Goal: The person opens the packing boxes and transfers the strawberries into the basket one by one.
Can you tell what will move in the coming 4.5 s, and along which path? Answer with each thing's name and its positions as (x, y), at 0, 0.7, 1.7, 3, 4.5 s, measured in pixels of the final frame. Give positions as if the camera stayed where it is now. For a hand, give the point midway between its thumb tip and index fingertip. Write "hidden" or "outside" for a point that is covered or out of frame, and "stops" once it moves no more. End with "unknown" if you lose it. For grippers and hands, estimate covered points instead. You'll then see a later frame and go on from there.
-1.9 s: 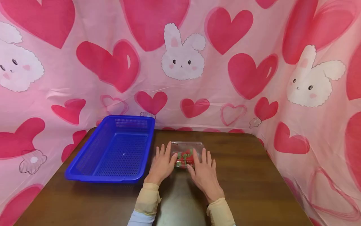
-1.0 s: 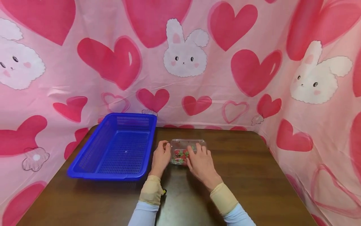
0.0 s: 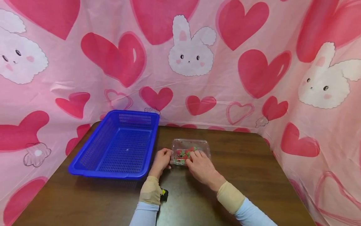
right hand: (189, 167) (188, 165) (189, 162) (189, 151) (193, 121)

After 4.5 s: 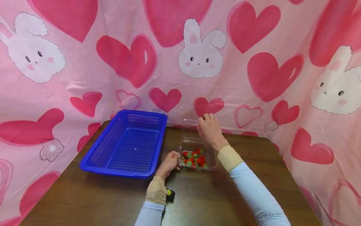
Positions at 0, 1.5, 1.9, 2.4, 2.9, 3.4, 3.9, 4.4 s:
red strawberry: (186, 154) (186, 154) (186, 154) (186, 154) (186, 154) (186, 154) (190, 149) (190, 137)
left hand: (179, 158) (177, 152) (166, 143) (136, 139) (105, 139) (92, 145) stops
right hand: (201, 123) (202, 131) (196, 137) (189, 149) (188, 153) (186, 156) (189, 151) (189, 138)

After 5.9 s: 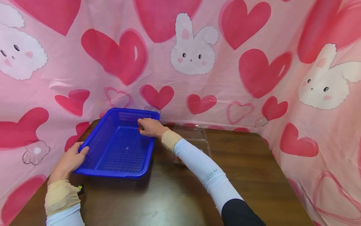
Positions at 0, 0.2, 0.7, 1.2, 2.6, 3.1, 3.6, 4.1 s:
red strawberry: (140, 129) (138, 131) (135, 137) (134, 142) stops
right hand: (139, 130) (136, 133) (133, 139) (133, 142) (167, 119) (189, 126) (194, 148) (191, 159)

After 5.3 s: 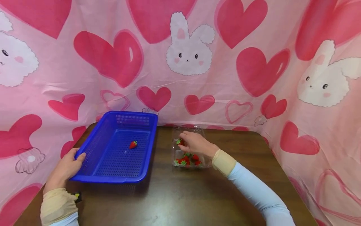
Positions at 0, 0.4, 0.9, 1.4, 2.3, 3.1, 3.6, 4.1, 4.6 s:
red strawberry: (181, 142) (167, 133) (146, 128) (141, 131) hidden (140, 141) stops
right hand: (180, 146) (164, 137) (144, 131) (140, 134) (139, 139) (137, 140) (135, 125) (150, 120) (173, 125)

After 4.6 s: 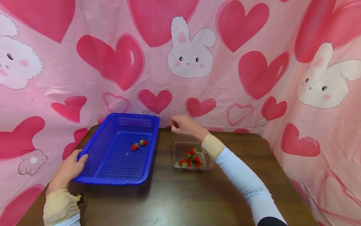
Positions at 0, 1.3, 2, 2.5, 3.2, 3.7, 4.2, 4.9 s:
red strawberry: (188, 155) (188, 155) (187, 151) (181, 144) (159, 137) (138, 136) (122, 135) hidden
right hand: (174, 127) (187, 157) (185, 155) (180, 148) (156, 141) (136, 140) (121, 138) (112, 147)

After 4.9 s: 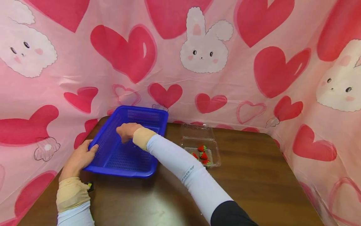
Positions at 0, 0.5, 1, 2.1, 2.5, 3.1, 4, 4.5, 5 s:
red strawberry: (204, 156) (204, 156) (204, 156) (204, 156) (204, 156) (204, 156) (203, 156) (201, 150) (192, 135)
right hand: (121, 140) (120, 143) (118, 143) (146, 119) (169, 123) (196, 143) (200, 159) (199, 150) (190, 138)

